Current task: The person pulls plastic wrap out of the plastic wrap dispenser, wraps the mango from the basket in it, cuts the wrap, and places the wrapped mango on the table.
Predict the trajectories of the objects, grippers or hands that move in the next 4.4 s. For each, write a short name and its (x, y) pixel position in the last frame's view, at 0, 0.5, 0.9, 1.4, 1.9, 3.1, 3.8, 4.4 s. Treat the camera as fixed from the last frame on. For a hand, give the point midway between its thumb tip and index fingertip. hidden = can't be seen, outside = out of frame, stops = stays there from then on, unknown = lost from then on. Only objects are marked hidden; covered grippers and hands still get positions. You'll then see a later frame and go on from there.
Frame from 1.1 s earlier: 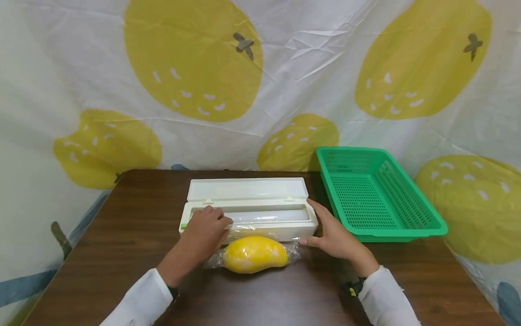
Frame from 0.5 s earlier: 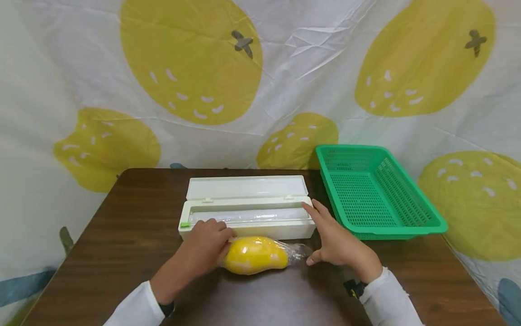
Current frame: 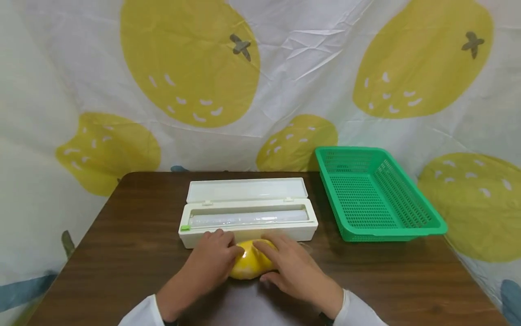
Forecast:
yellow mango in plastic wrap: (254, 259) (253, 258) (252, 260) (252, 267) (259, 266) (268, 250) (283, 232) (277, 229)
left hand: (235, 248) (237, 253) (244, 236) (253, 255) (259, 268) (263, 246) (271, 233) (266, 230)
right hand: (255, 252) (255, 249) (255, 251) (258, 264) (256, 261) (257, 229) (288, 200) (277, 203)

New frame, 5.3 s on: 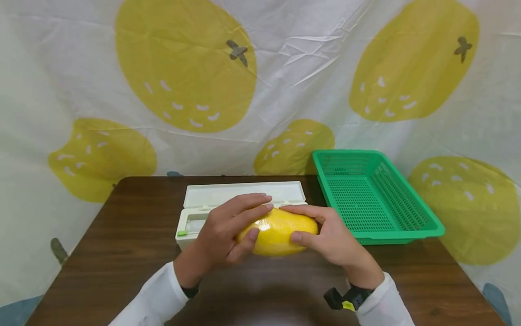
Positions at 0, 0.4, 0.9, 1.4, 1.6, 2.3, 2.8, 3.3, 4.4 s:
yellow mango in plastic wrap: (277, 232) (270, 229) (269, 229) (269, 230) (269, 227) (271, 235) (272, 238) (265, 233) (254, 267)
left hand: (261, 215) (241, 197) (243, 200) (243, 200) (243, 197) (252, 205) (260, 235) (246, 230) (239, 261)
right hand: (277, 218) (272, 213) (280, 210) (281, 209) (277, 207) (264, 227) (267, 232) (275, 230) (262, 261)

